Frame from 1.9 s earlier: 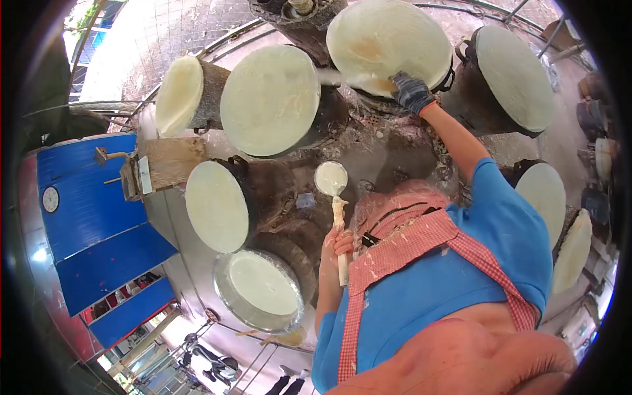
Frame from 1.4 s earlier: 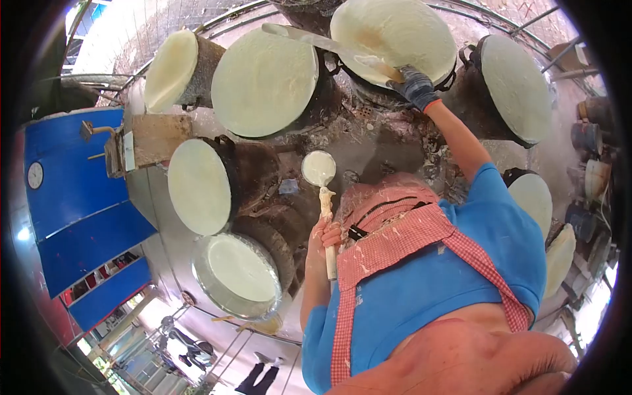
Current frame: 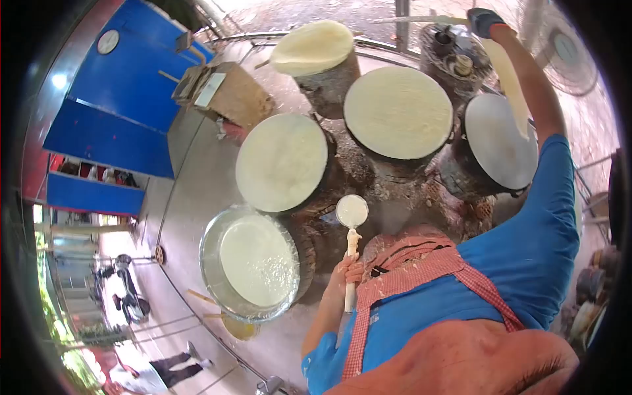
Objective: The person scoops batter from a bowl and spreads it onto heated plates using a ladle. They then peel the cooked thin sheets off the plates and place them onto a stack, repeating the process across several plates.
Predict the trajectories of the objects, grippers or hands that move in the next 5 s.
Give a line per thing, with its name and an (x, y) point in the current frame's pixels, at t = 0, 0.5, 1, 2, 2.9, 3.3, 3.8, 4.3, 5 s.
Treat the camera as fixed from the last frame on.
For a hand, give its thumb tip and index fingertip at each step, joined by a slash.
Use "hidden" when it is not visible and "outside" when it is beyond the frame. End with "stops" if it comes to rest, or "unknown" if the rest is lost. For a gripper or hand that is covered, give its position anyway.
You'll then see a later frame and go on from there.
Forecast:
metal ladle with pale handle: (353, 240) (339, 226) (325, 210) (274, 282) (110, 359) (201, 320) (416, 230) (517, 132) (475, 98)
long spatula with wooden handle: (434, 20) (384, 23) (350, 29) (266, 253) (117, 262) (254, 270) (444, 245) (538, 174) (510, 152)
thin round crepe sheet: (509, 79) (392, 49) (312, 49) stops

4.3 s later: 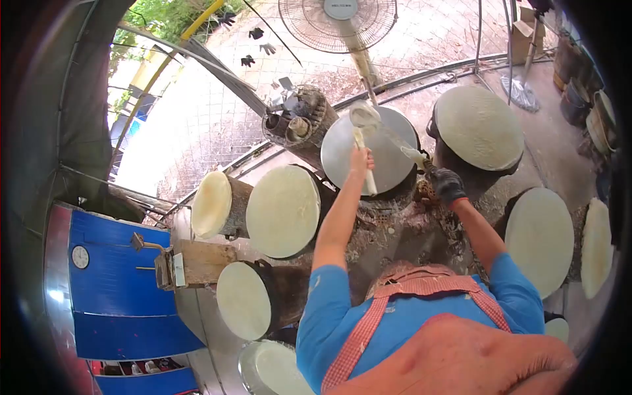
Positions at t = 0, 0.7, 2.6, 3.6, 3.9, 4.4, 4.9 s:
metal ladle with pale handle: (359, 138) (317, 147) (333, 237) (328, 269) (319, 274) (304, 287) (307, 293)
long spatula with wooden handle: (403, 147) (383, 148) (375, 131) (360, 164) (437, 171) (378, 201) (396, 172)
left hand: (366, 151)/(363, 148) (324, 166)/(317, 154) (351, 255)/(334, 246) (348, 282)/(330, 276) (333, 293)/(319, 281) (303, 306)/(306, 317) (309, 317)/(313, 327)
right hand: (436, 177)/(432, 166) (396, 159)/(392, 157) (406, 139)/(400, 138) (399, 147)/(395, 147) (474, 176)/(470, 173) (399, 235)/(400, 228) (403, 200)/(405, 194)

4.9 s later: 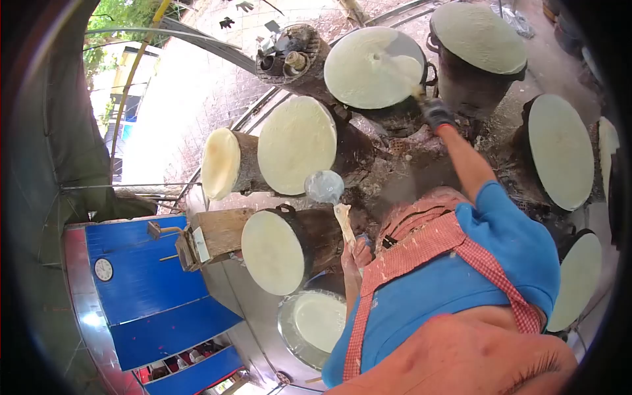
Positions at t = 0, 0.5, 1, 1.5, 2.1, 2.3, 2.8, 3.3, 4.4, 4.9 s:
metal ladle with pale handle: (342, 215) (368, 177) (375, 171) (349, 182) (348, 108) (367, 92) (393, 139) (511, 159) (529, 141) (504, 167)
long spatula with wooden handle: (407, 80) (394, 105) (396, 74) (415, 71) (428, 70) (414, 89) (412, 101) (540, 186) (557, 184) (535, 188)
left hand: (349, 243)/(356, 254) (366, 198)/(372, 208) (372, 183)/(373, 196) (350, 200)/(352, 206) (356, 116)/(355, 120) (384, 96)/(378, 99) (389, 149)/(391, 152) (508, 162)/(500, 168) (521, 143)/(523, 147) (485, 179)/(474, 183)
right hand: (421, 107)/(421, 102) (425, 113)/(428, 107) (409, 84)/(415, 82) (435, 89)/(433, 86) (453, 88)/(451, 85) (444, 110)/(443, 107) (463, 156)/(461, 146) (531, 231)/(534, 224) (544, 225)/(546, 221) (537, 241)/(541, 240)

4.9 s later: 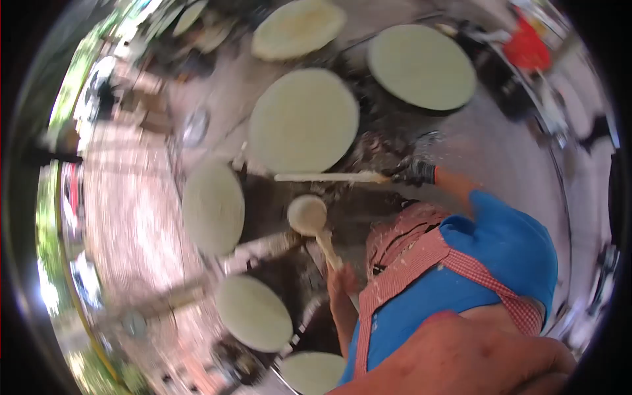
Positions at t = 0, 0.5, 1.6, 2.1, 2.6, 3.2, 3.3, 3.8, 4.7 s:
metal ladle with pale handle: (324, 241) (382, 216) (413, 239) (410, 237) (414, 210) (403, 230) (403, 235) (385, 248) (390, 233)
long spatula with wooden handle: (341, 178) (394, 135) hidden hidden (467, 137) (463, 43) (465, 49) (372, 75) (350, 66)
left hand: (337, 266)/(341, 274) (382, 238)/(384, 243) (422, 253)/(427, 261) (420, 252)/(425, 264) (407, 230)/(412, 240) (405, 256)/(414, 254) (406, 261)/(415, 259) (391, 266)/(401, 261) (396, 246)/(404, 257)
right hand: (391, 164)/(389, 156) (447, 170)/(445, 164) (439, 150)/(439, 149) (431, 147)/(432, 147) (492, 172)/(493, 171) (465, 60)/(462, 65) (466, 66)/(465, 71) (385, 110)/(385, 107) (382, 87)/(385, 84)

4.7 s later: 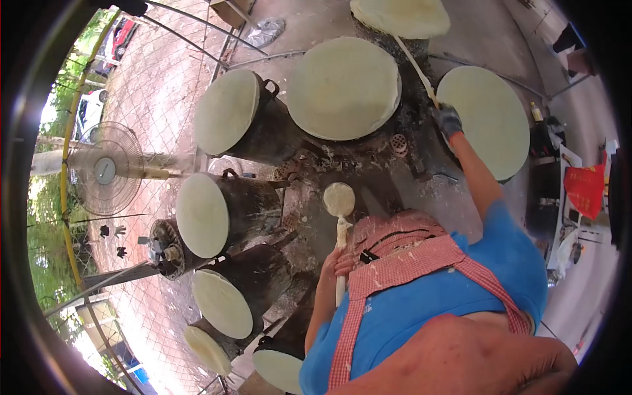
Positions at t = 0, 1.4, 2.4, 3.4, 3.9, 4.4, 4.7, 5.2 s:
metal ladle with pale handle: (343, 230) (280, 221) (297, 175) (351, 350) (396, 361) outside outside outside
long spatula with wooden handle: (418, 71) outside (361, 24) (296, 304) (366, 376) (353, 394) outside (314, 385)
thin round crepe sheet: (343, 88) (341, 49) (399, 8) stops
left hand: (341, 244)/(339, 258) (283, 234)/(282, 238) (299, 190)/(297, 200) (365, 351)/(359, 347) (398, 357)/(401, 357) outside outside outside
right hand: (432, 108)/(437, 108) outside (391, 23)/(391, 21) (290, 267)/(291, 269) (347, 370)/(340, 369) (347, 380)/(340, 377) outside (326, 357)/(324, 355)

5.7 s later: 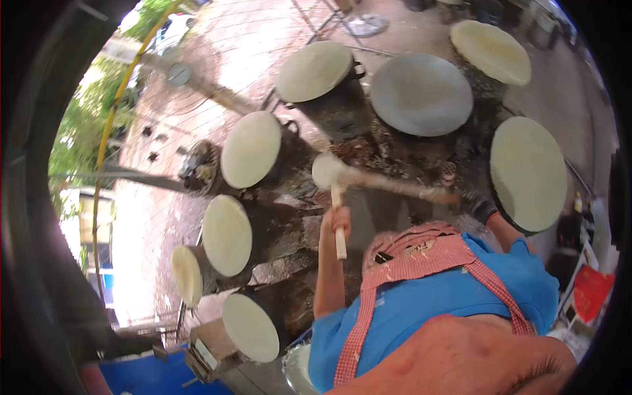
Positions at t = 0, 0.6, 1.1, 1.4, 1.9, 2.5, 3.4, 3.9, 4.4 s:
metal ladle with pale handle: (337, 196) (406, 74) (371, 66) (350, 114) (350, 116) (352, 114) (333, 159) (330, 176) (318, 182)
long spatula with wooden handle: (400, 187) (457, 106) (430, 83) (434, 99) (430, 103) (423, 87) (411, 103) (421, 115) (442, 130)
left hand: (333, 206)/(333, 211) (405, 92)/(404, 73) (372, 83)/(369, 62) (346, 137)/(346, 117) (345, 139)/(345, 119) (349, 139)/(347, 118) (342, 180)/(331, 167) (339, 194)/(326, 182) (324, 200)/(316, 187)
right hand: (456, 207)/(457, 199) (468, 151)/(470, 145) (447, 111)/(450, 114) (440, 122)/(448, 122) (451, 127)/(448, 121) (447, 112)/(447, 108) (455, 113)/(448, 109) (462, 111)/(456, 108) (497, 141)/(498, 147)

